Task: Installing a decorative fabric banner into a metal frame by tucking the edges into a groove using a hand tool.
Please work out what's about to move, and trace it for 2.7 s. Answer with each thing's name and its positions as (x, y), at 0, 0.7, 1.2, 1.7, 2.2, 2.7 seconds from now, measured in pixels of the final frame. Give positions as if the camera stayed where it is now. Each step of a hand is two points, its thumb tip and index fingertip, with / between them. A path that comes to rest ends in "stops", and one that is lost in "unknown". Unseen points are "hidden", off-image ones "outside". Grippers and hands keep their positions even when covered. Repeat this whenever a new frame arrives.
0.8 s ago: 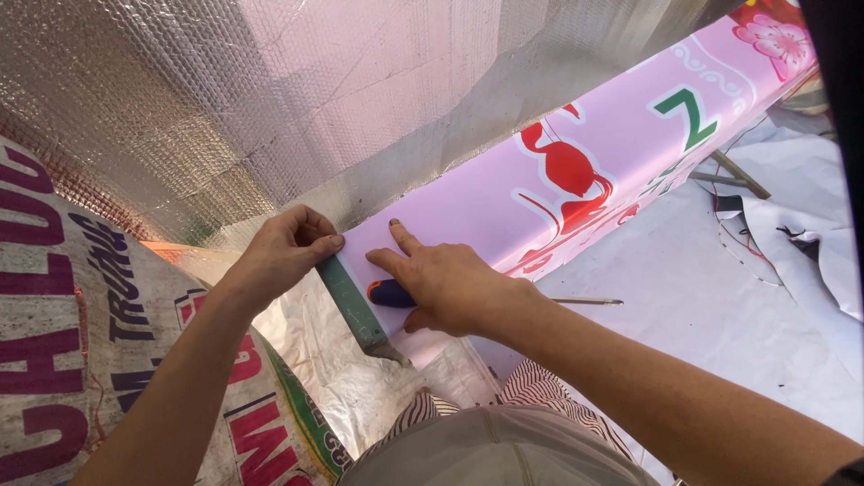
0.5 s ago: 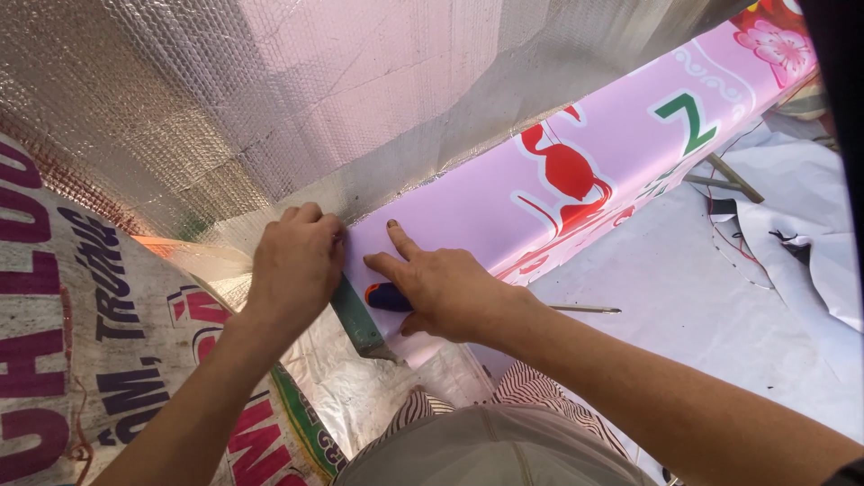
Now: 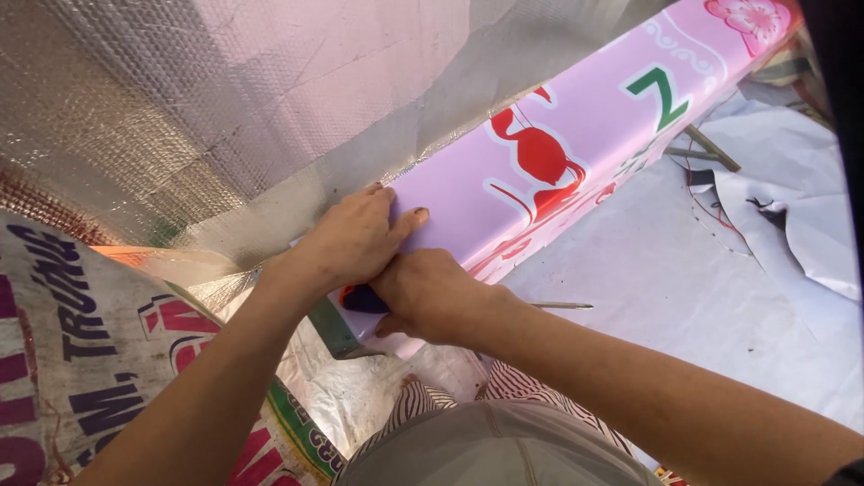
screwdriver with blue and orange handle: (367, 298) (681, 81) (757, 60) (761, 50) outside outside
left hand: (414, 214)/(390, 199) (438, 202)/(393, 216) (368, 252)/(365, 258) (703, 58)/(648, 24) (744, 34)/(713, 7) outside
right hand: (381, 332)/(385, 292) (657, 100)/(667, 60) (741, 70)/(741, 44) (764, 61)/(751, 34) outside outside

